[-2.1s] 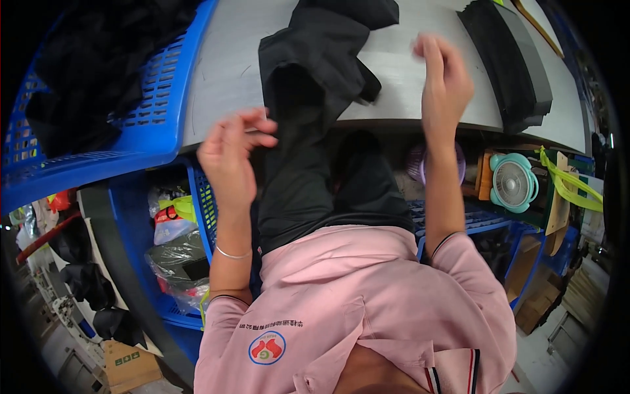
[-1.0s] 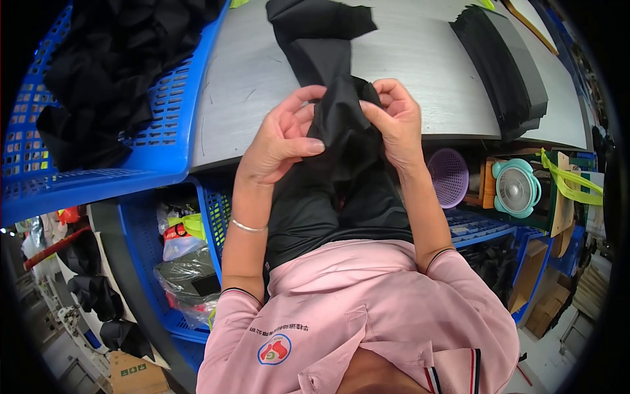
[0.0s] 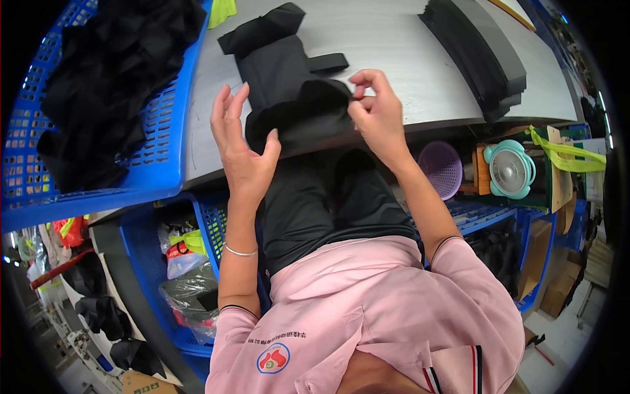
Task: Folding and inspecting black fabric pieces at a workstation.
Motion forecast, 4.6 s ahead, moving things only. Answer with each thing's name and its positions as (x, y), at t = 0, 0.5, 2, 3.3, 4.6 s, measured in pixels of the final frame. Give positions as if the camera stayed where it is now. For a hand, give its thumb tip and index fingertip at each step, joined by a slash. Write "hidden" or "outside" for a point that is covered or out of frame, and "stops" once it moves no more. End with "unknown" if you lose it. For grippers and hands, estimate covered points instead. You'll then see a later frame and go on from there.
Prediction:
black fabric sleeve with strap loop: (283, 81) (271, 65) (268, 64) (268, 64) (351, 88)
flat dark gray insert panel: (489, 41) (510, 52) (377, 126) (328, 164) (367, 187)
left hand: (269, 121)/(249, 87) (266, 67)/(264, 60) (351, 146)/(384, 144) (250, 119)/(246, 104) (328, 178)/(337, 146)
right hand: (354, 106)/(353, 85) (472, 55)/(489, 45) (384, 184)/(380, 161) (353, 180)/(352, 152) (376, 118)/(359, 99)

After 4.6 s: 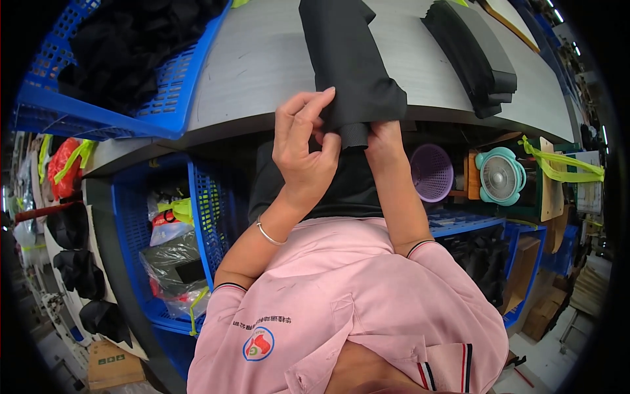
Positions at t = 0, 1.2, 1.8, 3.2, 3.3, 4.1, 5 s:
black fabric sleeve with strap loop: (349, 61) (313, 67) (308, 62) (315, 48) (313, 48) (292, 54) (295, 61)
flat dark gray insert panel: (354, 134) (323, 124) hidden hidden hidden hidden hidden
left hand: (321, 129)/(331, 91) (304, 137)/(304, 93) (291, 136)/(288, 86) (268, 121)/(269, 126) (270, 121)/(272, 127) (290, 127)/(295, 139) (272, 129)/(244, 112)
right hand: (368, 83)/(355, 71) (328, 68)/(317, 67) (318, 60)/(308, 60) (277, 111)/(284, 94) (277, 110)/(285, 93) (289, 110)/(276, 87) (279, 119)/(283, 109)

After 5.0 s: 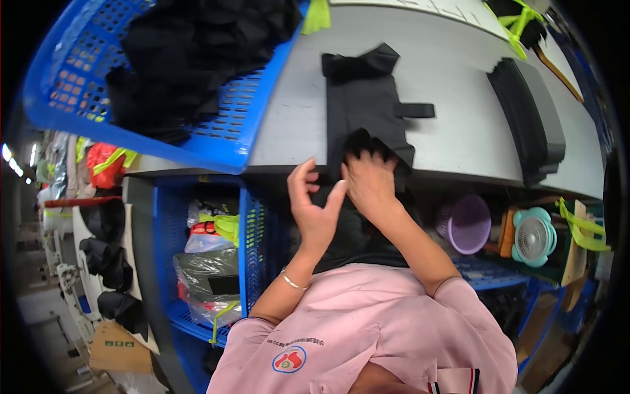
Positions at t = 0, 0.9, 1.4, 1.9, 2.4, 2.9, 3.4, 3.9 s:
black fabric sleeve with strap loop: (366, 108) (361, 106) (366, 115) (350, 152) (348, 153) (378, 192) (378, 206) (370, 207)
left hand: (339, 184)/(314, 161) (379, 151)/(378, 147) (329, 163)/(313, 144) (323, 163)/(341, 155) (320, 166)/(335, 161) (339, 191)/(360, 184) (335, 190)/(359, 182) (332, 192)/(351, 182)
right hand: (345, 169)/(349, 158) (355, 172)/(355, 154) (363, 181)/(358, 158) (342, 225)/(336, 200) (381, 216)/(378, 205) (413, 191)/(403, 180) (406, 204)/(405, 199) (403, 201)/(401, 187)

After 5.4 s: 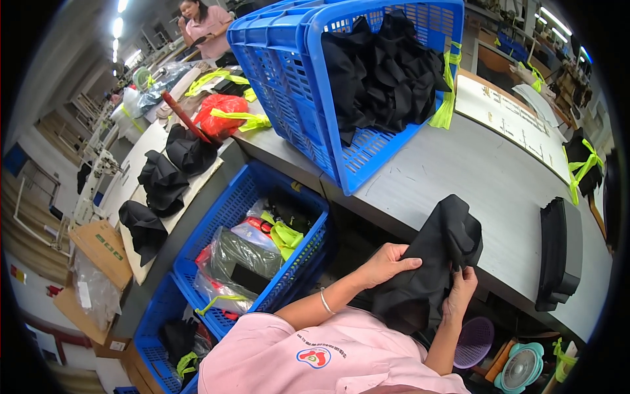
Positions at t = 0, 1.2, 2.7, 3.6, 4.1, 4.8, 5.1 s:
black fabric sleeve with strap loop: (431, 266) (404, 256) (407, 281) (407, 290) (399, 238) (405, 267) (417, 266)
left hand: (420, 264)/(423, 266) (396, 250)/(395, 248) (391, 268)/(393, 264) (402, 277)/(412, 266) (383, 224)/(390, 219) (394, 259)/(398, 254) (400, 261)/(403, 254)
right hand: (453, 266)/(455, 261) (449, 251)/(463, 238) (475, 278)/(480, 268) (449, 279)/(441, 262) (480, 244)/(472, 236) (424, 275)/(424, 263) (452, 273)/(448, 266)

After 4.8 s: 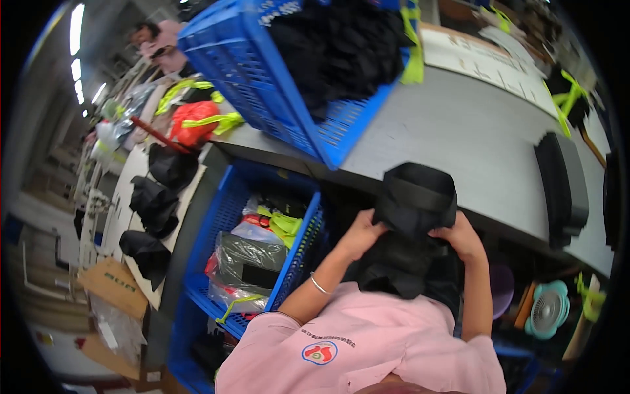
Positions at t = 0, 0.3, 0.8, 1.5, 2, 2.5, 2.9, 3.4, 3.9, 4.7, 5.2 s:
black fabric sleeve with strap loop: (408, 229) (420, 225) (433, 233) (445, 205) (524, 317) hidden hidden hidden hidden hidden hidden
black fabric sleeve: hidden hidden hidden hidden hidden hidden hidden (371, 62) (397, 91) (437, 130) (444, 171)
left hand: (395, 223)/(399, 217) (402, 223)/(404, 215) (420, 224)/(420, 214) (438, 194)/(439, 187) (467, 233)/(471, 227) (419, 227)/(426, 237) (407, 153)/(411, 155) (380, 79)/(374, 69) (410, 104)/(404, 89) (429, 125)/(440, 117) (456, 229)/(467, 220)
right hand: (430, 233)/(427, 221) (458, 226)/(453, 219) (445, 269)/(447, 255) (477, 290)/(484, 290) (509, 344)/(513, 342) outside (527, 234)/(538, 225) (490, 182)/(493, 173) (480, 181)/(490, 168) (426, 161)/(428, 143) (442, 191)/(444, 178)

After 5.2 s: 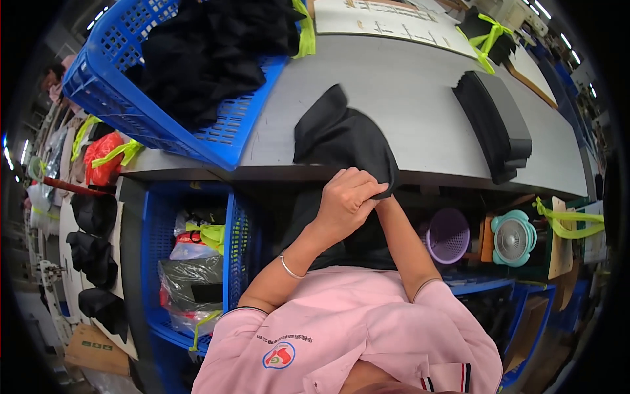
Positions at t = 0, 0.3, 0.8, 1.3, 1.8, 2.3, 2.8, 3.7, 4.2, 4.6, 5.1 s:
black fabric sleeve: (346, 140) (366, 159) (373, 183) (377, 188) (379, 164) (375, 158) (377, 156) (321, 148) (317, 176) (347, 224) (308, 200)
left hand: (374, 197)/(384, 185) (389, 235)/(390, 227) (341, 135)/(332, 123) (336, 152)/(318, 132) (376, 215)/(372, 206) (383, 219)/(380, 196) (362, 206)/(372, 194) (289, 119)/(295, 122) (298, 137)/(299, 136) (327, 194)/(340, 190) (318, 121)/(325, 122)
right hand: (352, 160)/(350, 146) (352, 190)/(344, 182) (352, 157)/(350, 145) (344, 139)/(349, 121) (358, 130)/(355, 117) (362, 142)/(358, 131) (359, 145)/(355, 136) (311, 186)/(306, 178) (330, 167)/(343, 142) (334, 152)/(333, 161) (301, 222)/(299, 224)

